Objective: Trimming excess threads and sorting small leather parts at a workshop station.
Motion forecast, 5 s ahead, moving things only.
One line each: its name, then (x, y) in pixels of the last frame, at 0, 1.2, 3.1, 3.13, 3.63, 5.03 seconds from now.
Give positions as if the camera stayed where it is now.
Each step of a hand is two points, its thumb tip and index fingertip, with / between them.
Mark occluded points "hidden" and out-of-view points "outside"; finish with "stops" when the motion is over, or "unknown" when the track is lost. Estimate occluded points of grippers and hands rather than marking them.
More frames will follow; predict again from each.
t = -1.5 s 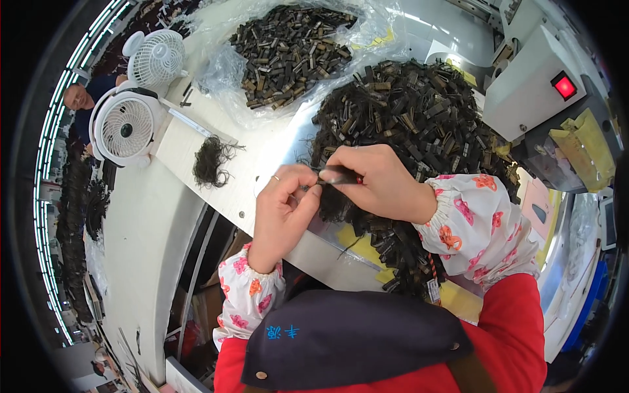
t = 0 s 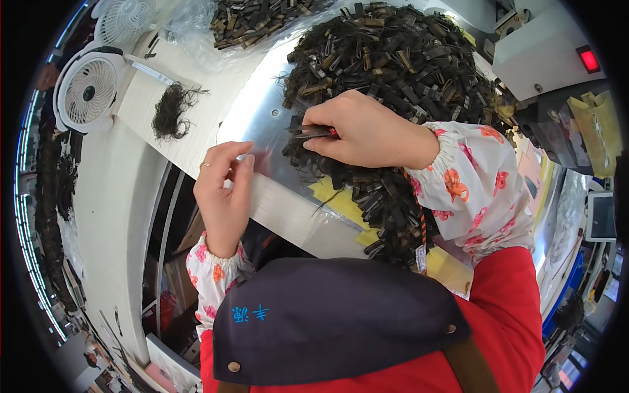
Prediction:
metal thread snips with red end and braided cord: (317, 132) (317, 127) (299, 120) (295, 123) (288, 124) (342, 69)
small dark leather loop: hidden (264, 159) (275, 128) (273, 125) (278, 125) (309, 82)
left hand: (248, 159)/(247, 142) (261, 169)/(264, 163) (276, 141)/(289, 133) (273, 139)/(287, 131) (273, 137)/(287, 129) (294, 69)/(292, 68)
right hand: (312, 145)/(317, 132) (308, 140)/(303, 125) (295, 133)/(298, 105) (296, 135)/(296, 107) (313, 131)/(313, 122) (317, 66)/(317, 83)

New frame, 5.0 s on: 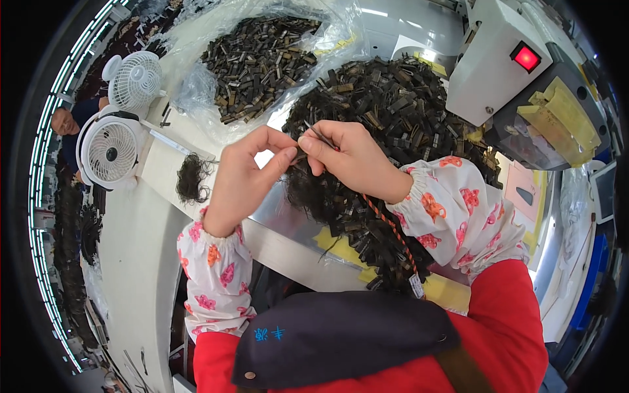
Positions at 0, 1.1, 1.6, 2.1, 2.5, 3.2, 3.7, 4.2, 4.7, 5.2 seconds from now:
metal thread snips with red end and braided cord: (323, 139) (310, 182) (313, 164) (311, 179) (320, 163) (312, 180) (315, 184) (315, 168) (313, 186) (313, 213)
small dark leather loop: hidden hidden hidden (286, 191) (286, 206) (289, 204) (291, 203) (291, 211) (287, 221) (245, 195)
left hand: (286, 145)/(284, 142) (264, 210)/(265, 200) (282, 216)/(281, 203) (273, 215)/(271, 206) (276, 210)/(274, 203) (282, 224)/(278, 209) (295, 210)/(294, 195) (289, 219)/(289, 202) (282, 224)/(280, 210) (246, 199)/(251, 196)
right hand: (302, 140)/(306, 153) (304, 196)/(307, 184) (300, 179)/(294, 166) (299, 193)/(303, 193) (303, 179)/(303, 176) (296, 195)/(304, 186) (294, 202)/(299, 195) (297, 183)/(299, 167) (302, 201)/(305, 188) (313, 214)/(304, 206)

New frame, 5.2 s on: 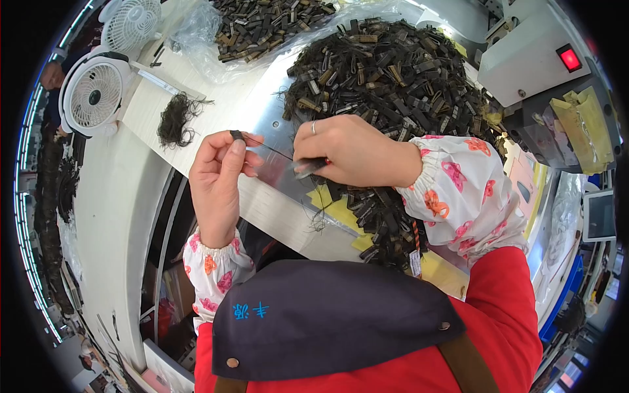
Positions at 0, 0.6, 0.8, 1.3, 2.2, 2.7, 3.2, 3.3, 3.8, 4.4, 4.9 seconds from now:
metal thread snips with red end and braided cord: (311, 165) (289, 129) (286, 127) (336, 145) (291, 123) (321, 87) (319, 126) (311, 149) (312, 138) (323, 153) (312, 147)
small dark leather loop: (237, 136) (275, 130) (281, 129) (313, 160) (284, 129) hidden hidden hidden hidden hidden hidden
tangled clump of dark threads: hidden hidden hidden hidden hidden (288, 145) (298, 158) (288, 167) (294, 158) hidden hidden
left hand: (237, 141)/(244, 138) (272, 137)/(275, 138) (277, 136)/(280, 137) (310, 158)/(318, 159) (281, 138)/(295, 130) (230, 30)/(222, 11) (276, 157)/(278, 146) (274, 160)/(277, 149) (248, 147)/(250, 131) (306, 158)/(299, 152) (272, 154)/(273, 144)
right hand: (311, 166)/(303, 156) (307, 136)/(295, 113) (313, 138)/(295, 116) (316, 160)/(312, 140) (307, 133)/(302, 112) (313, 99)/(317, 76) (300, 141)/(296, 107) (302, 157)/(293, 129) (300, 151)/(303, 141) (302, 173)/(289, 143) (303, 162)/(304, 152)

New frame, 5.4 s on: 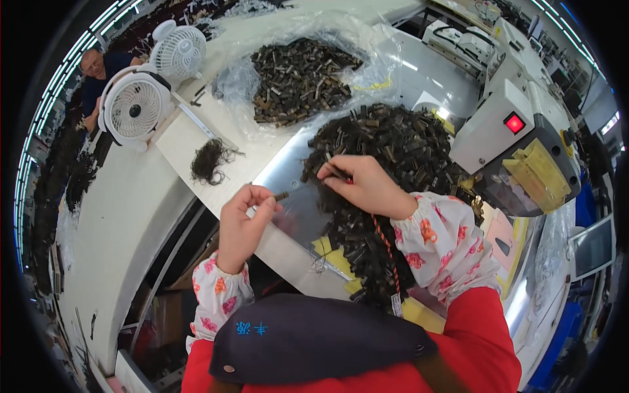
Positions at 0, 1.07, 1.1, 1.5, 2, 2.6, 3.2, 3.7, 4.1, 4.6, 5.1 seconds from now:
metal thread snips with red end and braided cord: (339, 174) (321, 215) (322, 212) (317, 179) (310, 181) (329, 179) (310, 181) (312, 180) (343, 176) (352, 166) (346, 163)
small olive-brown leather loop: (281, 196) (289, 184) (285, 178) (300, 182) (305, 185) (311, 192) (302, 180) (308, 183) (320, 188) hidden hidden
left hand: (271, 199)/(272, 199) (284, 187)/(287, 185) (284, 184)/(287, 183) (299, 188)/(299, 188) (301, 190)/(301, 189) (307, 198)/(314, 194) (297, 186)/(306, 184) (303, 188)/(310, 185) (313, 200)/(317, 198) (300, 114)/(301, 118) (311, 216)/(308, 206)
right hand: (330, 182)/(322, 170) (323, 215)/(312, 204) (322, 212)/(311, 201) (322, 190)/(323, 164) (323, 188)/(319, 170) (317, 186)/(323, 172) (331, 190)/(318, 171) (325, 189)/(322, 173) (321, 182)/(325, 174) (334, 158)/(333, 158) (326, 165)/(323, 165)

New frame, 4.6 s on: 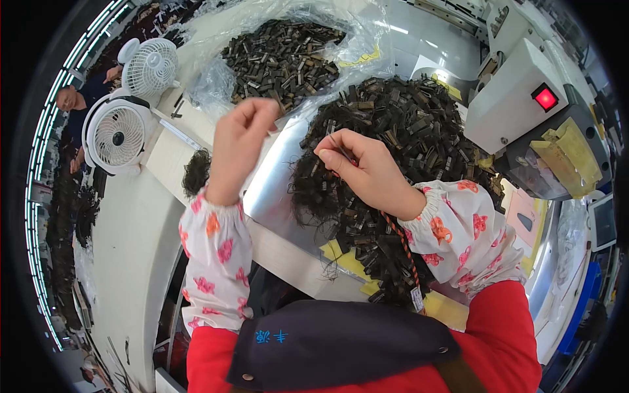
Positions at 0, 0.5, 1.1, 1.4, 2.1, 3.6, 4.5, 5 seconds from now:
metal thread snips with red end and braided cord: (344, 157) (337, 156) (321, 208) (327, 199) (294, 211) (299, 182) (319, 175) (330, 177)
small dark leather loop: hidden hidden (301, 216) (304, 215) hidden (290, 184) (297, 189) (311, 195)
left hand: (272, 109)/(276, 111) (309, 221)/(304, 211) (294, 216)/(290, 202) (302, 226)/(298, 209) (280, 220)/(278, 217) (289, 189)/(290, 185) (295, 192)/(298, 192) (304, 199)/(314, 189)
right hand: (322, 153)/(322, 152) (313, 164)/(312, 162) (312, 223)/(305, 207) (313, 214)/(321, 205) (295, 229)/(302, 215) (317, 187)/(311, 171) (317, 186)/(313, 168) (311, 189)/(317, 178)

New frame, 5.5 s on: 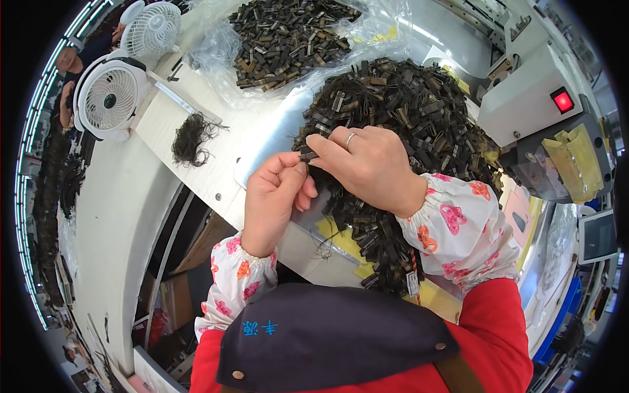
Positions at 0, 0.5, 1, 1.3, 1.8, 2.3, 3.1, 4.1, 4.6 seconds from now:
metal thread snips with red end and braided cord: (311, 155) (328, 130) (332, 155) (317, 194) (336, 159) (337, 152) (324, 177) (341, 168) (306, 183)
tangled clump of dark threads: hidden (310, 169) (314, 183) (312, 208) (306, 171) (308, 169) (321, 207) (309, 176) hidden
left hand: (298, 163)/(308, 157) (246, 64)/(246, 57) (293, 190)/(294, 181) (281, 206)/(287, 189) (292, 187)/(295, 172) (309, 195)/(308, 169) (305, 203)/(309, 191) (295, 179)/(296, 177) (295, 180)/(301, 171)
right hand: (323, 163)/(318, 143) (322, 138)/(327, 116) (319, 171)/(317, 138) (326, 196)/(312, 183) (321, 171)/(315, 160) (320, 166)/(319, 162) (313, 188)/(321, 178) (318, 178)/(318, 156) (319, 194)/(295, 166)

